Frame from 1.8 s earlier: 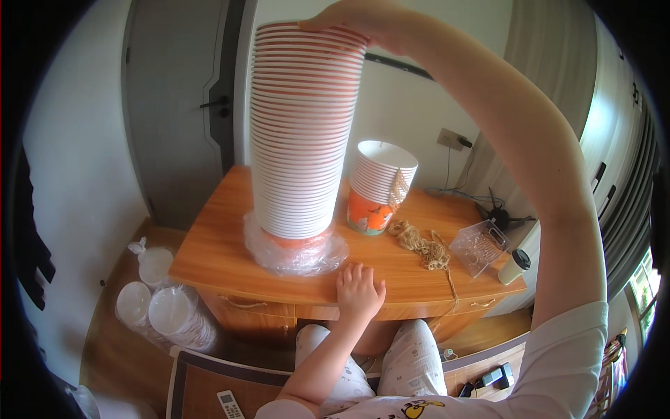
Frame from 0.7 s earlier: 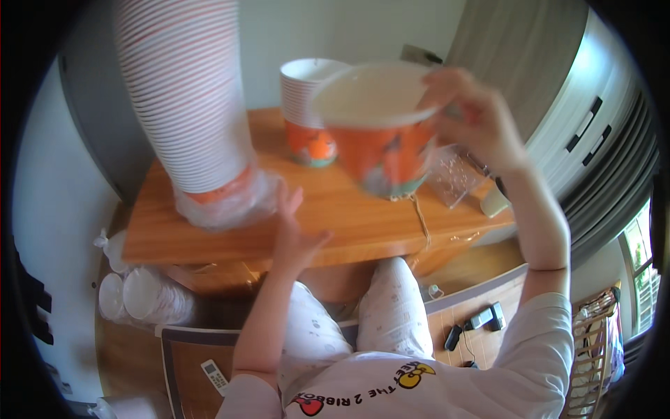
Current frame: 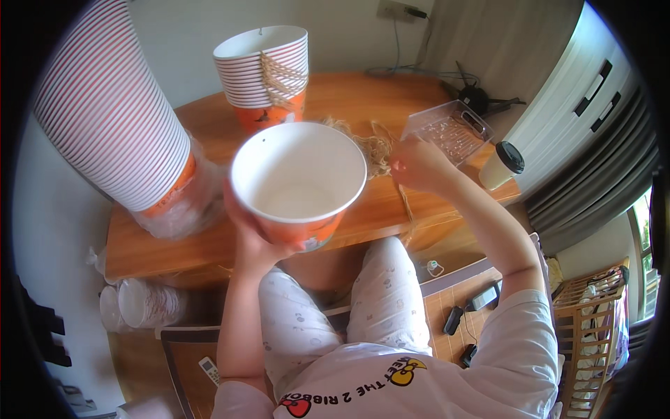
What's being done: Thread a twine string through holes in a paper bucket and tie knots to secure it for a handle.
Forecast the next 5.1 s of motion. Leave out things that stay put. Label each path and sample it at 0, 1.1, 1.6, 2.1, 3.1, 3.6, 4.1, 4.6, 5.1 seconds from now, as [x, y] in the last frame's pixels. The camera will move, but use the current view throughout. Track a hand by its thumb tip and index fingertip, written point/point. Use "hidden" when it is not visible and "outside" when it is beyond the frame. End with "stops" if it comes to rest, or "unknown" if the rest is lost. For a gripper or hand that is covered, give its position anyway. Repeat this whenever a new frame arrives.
single twine string: hidden [419, 19] [397, 37] [404, 52] [345, 301] [337, 291] [327, 317] [340, 304] [341, 294]
tangled bundle of twine: [372, 149] [417, 75] [383, 130] [378, 141] stops
left hand: [306, 247]/[232, 181] [309, 248]/[275, 184] [305, 240]/[269, 178] [304, 240]/[270, 180] [335, 300]/[354, 285] [332, 295]/[348, 293] [320, 288]/[332, 309] [335, 300]/[353, 304] [337, 292]/[348, 290]
right hand: [396, 170]/[397, 168] outside outside outside [352, 309]/[350, 303] [338, 306]/[345, 301] [325, 328]/[331, 324] [345, 298]/[347, 262] [344, 296]/[354, 257]

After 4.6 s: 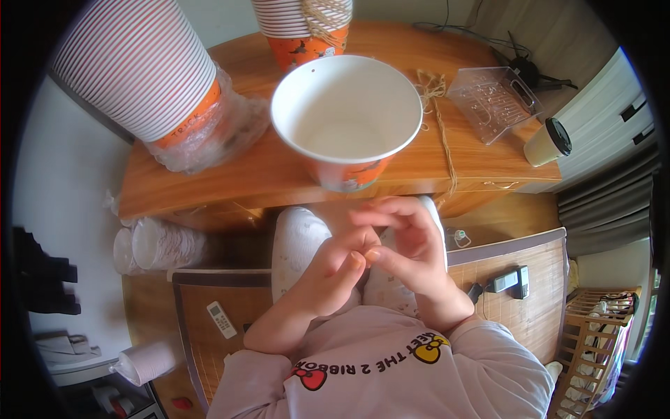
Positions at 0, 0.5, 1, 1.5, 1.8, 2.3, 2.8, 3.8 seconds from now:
single twine string: [366, 257] [369, 246] [390, 224] [348, 209] [337, 193] [340, 188] [336, 186] [350, 203]
left hand: [362, 251]/[379, 260] [364, 243]/[377, 243] [376, 237]/[378, 235] [343, 216]/[338, 224] [328, 202]/[322, 214] [338, 195]/[330, 203] [339, 193]/[334, 195] [347, 212]/[356, 208]
right hand: [372, 251]/[381, 209] [372, 247]/[389, 204] [432, 171]/[436, 141] [386, 178]/[366, 165] [381, 184]/[360, 172] [378, 184]/[357, 168] [348, 193]/[325, 163] [354, 241]/[357, 218]

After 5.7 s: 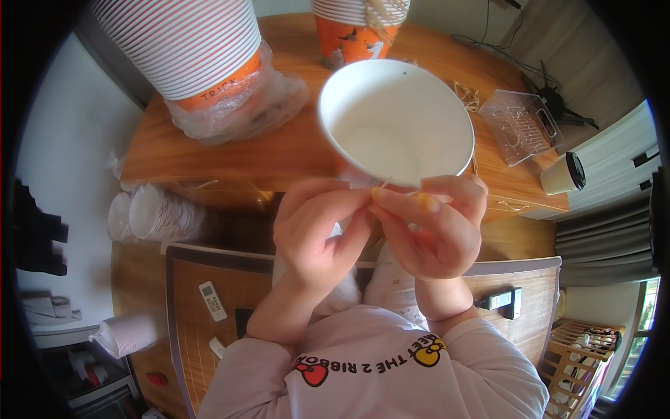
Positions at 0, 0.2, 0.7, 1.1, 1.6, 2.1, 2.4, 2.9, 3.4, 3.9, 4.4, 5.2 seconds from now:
single twine string: [379, 189] [378, 188] [376, 188] [368, 189] [370, 196] [373, 198] [376, 192] [381, 189] [385, 196] [389, 206] [383, 203] [386, 199]
left hand: [364, 204]/[366, 193] [367, 204]/[367, 193] [366, 202]/[363, 188] [358, 205]/[358, 193] [360, 207]/[360, 196] [362, 207]/[360, 199] [361, 206]/[361, 200] [367, 208]/[369, 202] [360, 202]/[365, 197] [381, 208]/[386, 198] [371, 206]/[375, 199] [379, 199]/[378, 196]
right hand: [372, 207]/[394, 195] [374, 203]/[402, 189] [372, 204]/[402, 196] [369, 203]/[390, 186] [372, 209]/[389, 212] [373, 210]/[386, 201] [376, 207]/[389, 201] [382, 209]/[392, 201] [395, 202]/[413, 213] [400, 215]/[444, 213] [390, 211]/[429, 202] [382, 215]/[422, 205]

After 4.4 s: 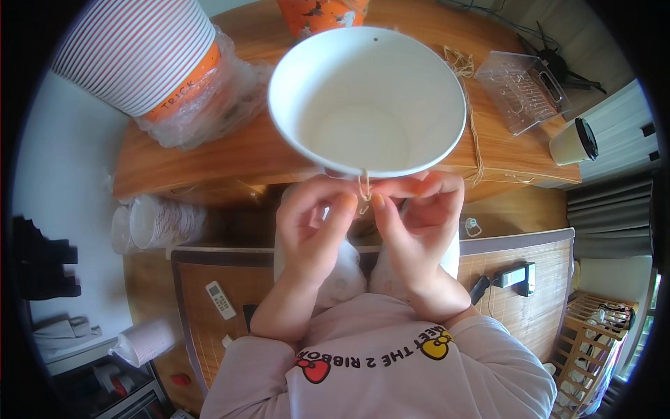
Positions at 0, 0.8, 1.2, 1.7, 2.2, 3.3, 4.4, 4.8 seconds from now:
orange paper bucket: [366, 105] [361, 102] [362, 102] [361, 102] [364, 102] [391, 271] [391, 124] [385, 121]
single twine string: [364, 193] [368, 187] [367, 188] [371, 184] [372, 211] [401, 257] [422, 153] [435, 186]
left hand: [351, 197]/[355, 189] [358, 189]/[359, 184] [353, 189]/[360, 187] [368, 206]/[368, 196] [352, 176]/[364, 178] [296, 132]/[388, 152] [395, 257]/[417, 216] [287, 229]/[302, 238]
right hand: [375, 200]/[420, 187] [367, 205]/[412, 191] [373, 205]/[412, 190] [369, 224]/[400, 204] [362, 254]/[364, 254] [495, 257]/[503, 248] [426, 217]/[438, 208] [437, 215]/[451, 211]

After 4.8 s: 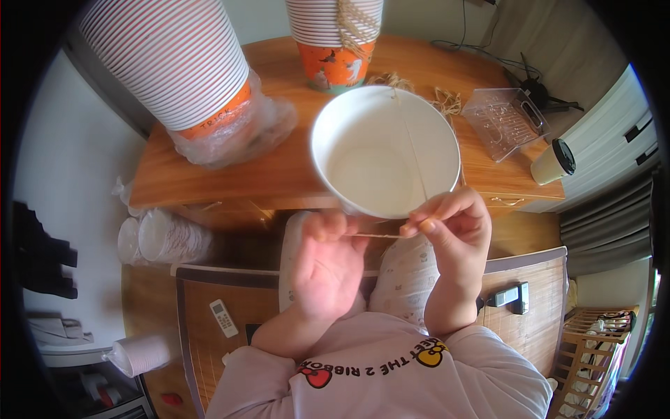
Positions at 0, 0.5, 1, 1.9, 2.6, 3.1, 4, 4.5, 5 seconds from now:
orange paper bucket: [384, 153] [369, 144] [370, 139] stops
single twine string: [422, 199] [404, 206] [430, 166] [416, 202] [404, 205] [407, 203] [403, 199] [384, 209] [416, 130]
left hand: [308, 234]/[319, 242] [254, 236]/[271, 249] [381, 253]/[383, 266] [394, 251]/[395, 241] [371, 245]/[375, 236] [367, 232]/[363, 232] [368, 207]/[359, 206] [360, 201]/[361, 201] [364, 201]/[359, 191]
right hand: [425, 222]/[436, 218] [419, 202]/[430, 193] [440, 228]/[454, 210] [402, 251]/[425, 204] [385, 255]/[428, 221] [379, 256]/[424, 210] [385, 245]/[418, 216] [400, 207]/[400, 170] [385, 202]/[371, 164]

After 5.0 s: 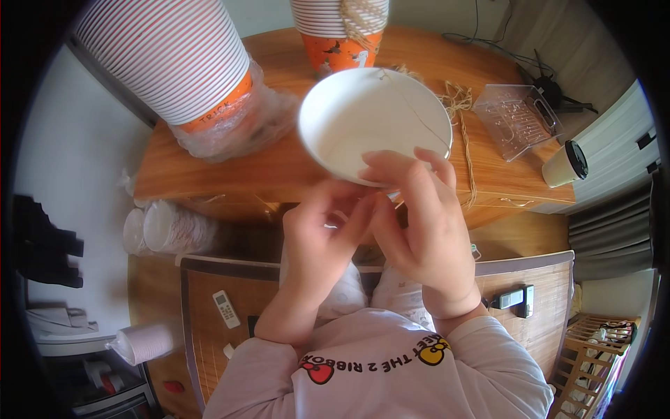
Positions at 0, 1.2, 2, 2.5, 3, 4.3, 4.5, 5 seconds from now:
single twine string: [424, 126] [378, 210] [377, 204] [375, 203] [373, 202] [419, 136] stops
left hand: [367, 198]/[362, 189] [372, 212]/[373, 201] [368, 214]/[369, 200] [370, 222]/[371, 205] [362, 217]/[355, 204] [357, 215]/[352, 206] [363, 217]/[355, 209] [356, 221]/[348, 208]
right hand: [388, 201]/[373, 162] [386, 237]/[400, 220] [388, 225]/[413, 209] [380, 221]/[402, 210] [381, 219]/[388, 207] [371, 219]/[381, 205] [367, 218]/[377, 207] [367, 219]/[378, 212]

